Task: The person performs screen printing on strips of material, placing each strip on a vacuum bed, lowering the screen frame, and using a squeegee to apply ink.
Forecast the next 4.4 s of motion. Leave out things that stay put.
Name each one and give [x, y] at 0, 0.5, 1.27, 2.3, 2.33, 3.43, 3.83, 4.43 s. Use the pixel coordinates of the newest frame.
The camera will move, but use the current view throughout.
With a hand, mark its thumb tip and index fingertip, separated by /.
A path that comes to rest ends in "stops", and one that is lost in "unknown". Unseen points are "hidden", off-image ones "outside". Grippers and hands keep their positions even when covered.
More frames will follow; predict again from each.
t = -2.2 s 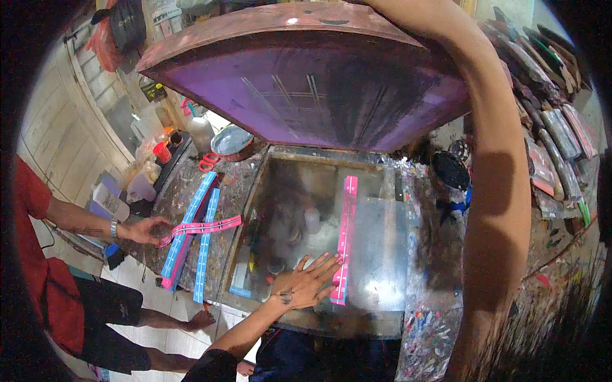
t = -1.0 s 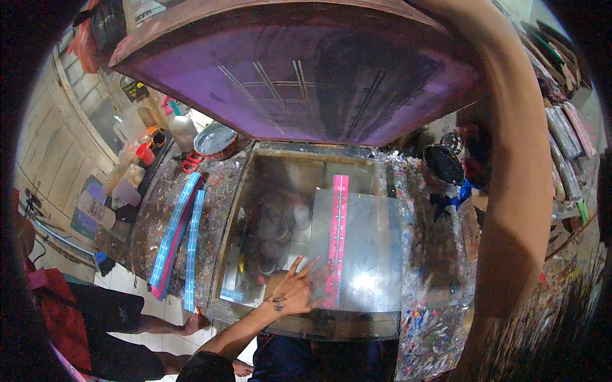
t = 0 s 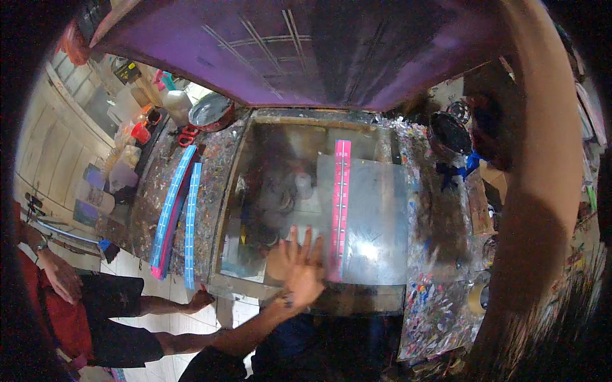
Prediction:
red screen printing frame with purple mesh: [304, 43] [292, 203] [298, 208] [303, 208] [301, 207] [243, 157] [264, 79] [275, 54]
small squeegee: hidden [352, 251] [348, 145] [347, 123] [348, 124] [388, 82] outside hidden
transparent film sheet: [360, 220] [453, 215] stops
pink patterned strip: [340, 210] [340, 210] hidden hidden hidden hidden [369, 147] [166, 213]
left hand: [318, 265]/[317, 235] [232, 260]/[223, 225] [282, 312]/[274, 297] [281, 315]/[274, 297] [281, 315]/[274, 297] [315, 196]/[309, 190] [351, 142]/[363, 146] [137, 193]/[132, 194]
right hand: outside [319, 259]/[356, 256] [342, 155]/[344, 146] [347, 130]/[343, 119] [347, 132]/[343, 121] [339, 96]/[406, 99] outside/[413, 18] outside

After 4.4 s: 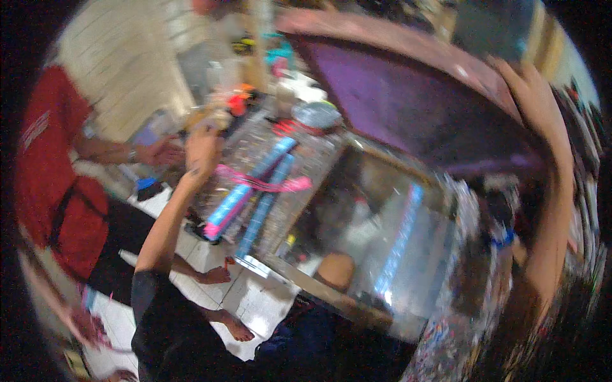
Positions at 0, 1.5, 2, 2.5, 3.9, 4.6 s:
red screen printing frame with purple mesh: [416, 105] [443, 105] [442, 109] hidden [364, 228] [383, 225]
small squeegee: hidden hidden hidden hidden [424, 182] [394, 302]
transparent film sheet: [406, 256] [419, 251] [412, 254] [418, 253] [414, 260] [414, 260]
pink patterned strip: [263, 182] [211, 285] [211, 285] [211, 285] hidden hidden
left hand: [227, 153]/[221, 152] [367, 296]/[377, 269] [356, 278]/[364, 259] [389, 289]/[399, 269] [314, 314]/[313, 298] [322, 295]/[319, 273]
right hand: [510, 83]/[492, 59] [499, 53]/[485, 39] [501, 51]/[487, 35] unknown

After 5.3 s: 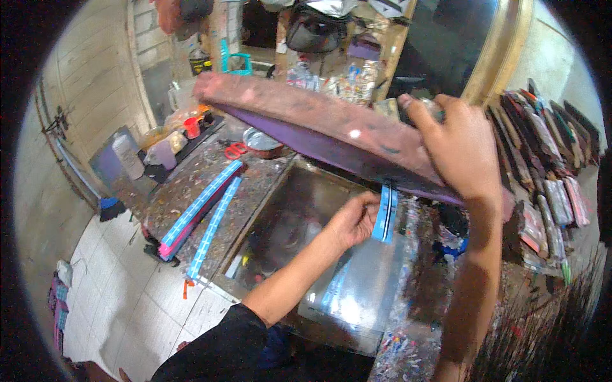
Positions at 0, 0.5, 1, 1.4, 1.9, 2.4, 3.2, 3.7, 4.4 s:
red screen printing frame with purple mesh: [344, 145] [348, 129] [342, 125] [354, 125] [370, 120] stops
small squeegee: [430, 111] [437, 89] hidden hidden hidden hidden hidden hidden hidden
transparent film sheet: [356, 277] [356, 277] [356, 277] [356, 277] [363, 267] stops
blue patterned strip: [385, 213] [359, 235] [249, 221] [224, 214] stops
left hand: [372, 197]/[381, 206] [338, 253]/[348, 259] [211, 193]/[213, 193] [276, 291]/[279, 280] [318, 303]/[329, 282] stops
right hand: [410, 102]/[438, 120] [424, 89]/[424, 84] [441, 80]/[437, 73] [439, 72]/[425, 59] [430, 61]/[418, 51] [426, 53]/[422, 55] [429, 59]/[418, 50] [429, 59]/[416, 47] [433, 57]/[420, 52]

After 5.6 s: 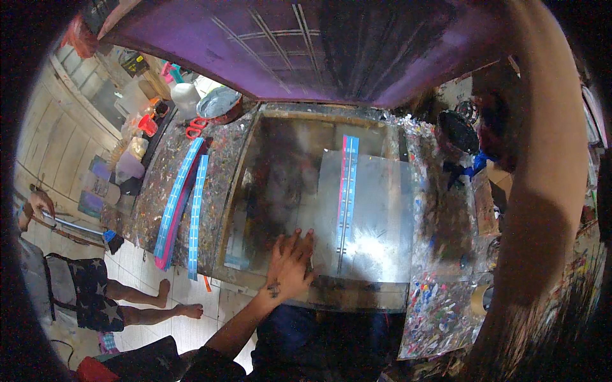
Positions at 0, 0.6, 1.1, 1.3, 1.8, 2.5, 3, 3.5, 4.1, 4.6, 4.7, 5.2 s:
red screen printing frame with purple mesh: [314, 36] [310, 35] [303, 60] [300, 193] [306, 202] [311, 205] [312, 204] [258, 173] [280, 50] [288, 34] [292, 39] [294, 48]
small squeegee: hidden hidden outside [353, 221] [331, 254] [358, 119] [341, 284] [371, 151] outside hidden hidden hidden
transparent film sheet: [363, 216] [365, 217] [455, 217] stops
blue patterned strip: [348, 202] [348, 202] [348, 202] [348, 202] hidden hidden hidden hidden [360, 157] [203, 204] [176, 217] [176, 217]
left hand: [317, 264]/[315, 237] [328, 273]/[328, 248] [381, 251]/[382, 215] [261, 255]/[247, 220] [285, 306]/[283, 289] [289, 315]/[288, 294] [286, 306]/[280, 290] [238, 257]/[220, 249] [337, 177]/[343, 179] [158, 187]/[155, 182] [144, 185]/[140, 182] [445, 289]/[459, 266]
right hand: outside outside outside [326, 228]/[364, 212] [332, 254]/[328, 243] [356, 127]/[354, 116] [338, 289]/[335, 278] [344, 164]/[394, 164] outside outside outside outside

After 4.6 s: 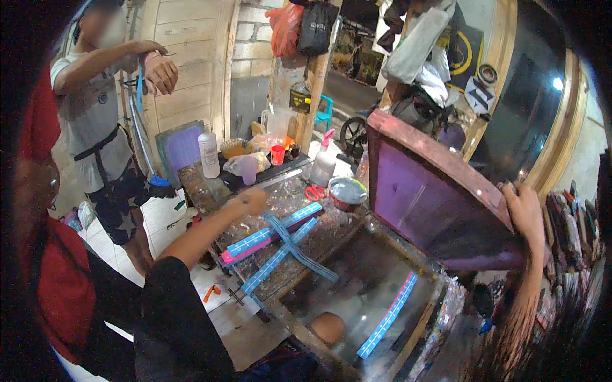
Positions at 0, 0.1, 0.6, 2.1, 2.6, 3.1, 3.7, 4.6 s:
red screen printing frame with purple mesh: [440, 199] [440, 203] [444, 215] [453, 212] [451, 211] [448, 209] [370, 300] [363, 300]
small squeegee: hidden hidden hidden hidden hidden hidden [373, 359] [378, 338]
transparent film sheet: [456, 349] [455, 349] [454, 349] [395, 329] [390, 329] [424, 326] [449, 360] [449, 360]
blue patterned strip: [296, 250] [278, 243] [278, 243] hidden hidden hidden hidden hidden
left hand: [263, 207]/[262, 201] [259, 196]/[257, 192] outside [358, 350]/[375, 330] [338, 333]/[348, 317] [405, 362]/[424, 347] [303, 353]/[307, 342] [294, 357]/[301, 343]
right hand: [504, 184]/[513, 190] [505, 186]/[510, 188] [502, 193]/[503, 188] [508, 172]/[502, 162] unknown

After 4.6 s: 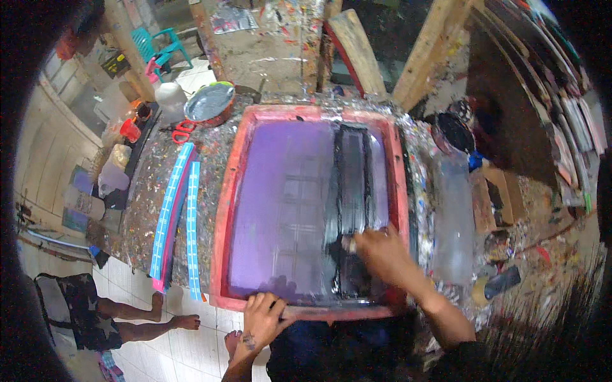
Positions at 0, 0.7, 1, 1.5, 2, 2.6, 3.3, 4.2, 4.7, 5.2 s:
red screen printing frame with purple mesh: [311, 208] [334, 184] [338, 64] hidden hidden [326, 42] [346, 25] [338, 30] [340, 37] [341, 43]
small squeegee: [358, 244] [450, 117] outside hidden hidden hidden hidden hidden hidden hidden
transparent film sheet: [455, 218] [455, 218] [455, 218] [455, 218] [455, 218] [455, 218] [368, 218] [370, 218] [366, 218] [374, 219]
blue patterned strip: hidden hidden hidden [304, 222] [160, 270] [184, 271] [184, 271] hidden hidden hidden
left hand: [292, 319]/[285, 304] [271, 259]/[241, 250] [379, 108]/[396, 117] [283, 242]/[284, 242] [161, 217]/[157, 209] [390, 277]/[396, 250] [336, 277]/[344, 247] [339, 273]/[341, 242] [314, 276]/[311, 250] [371, 266]/[373, 242]
right hand: [365, 249]/[362, 239] [411, 147]/[454, 131] outside/[463, 13] unknown

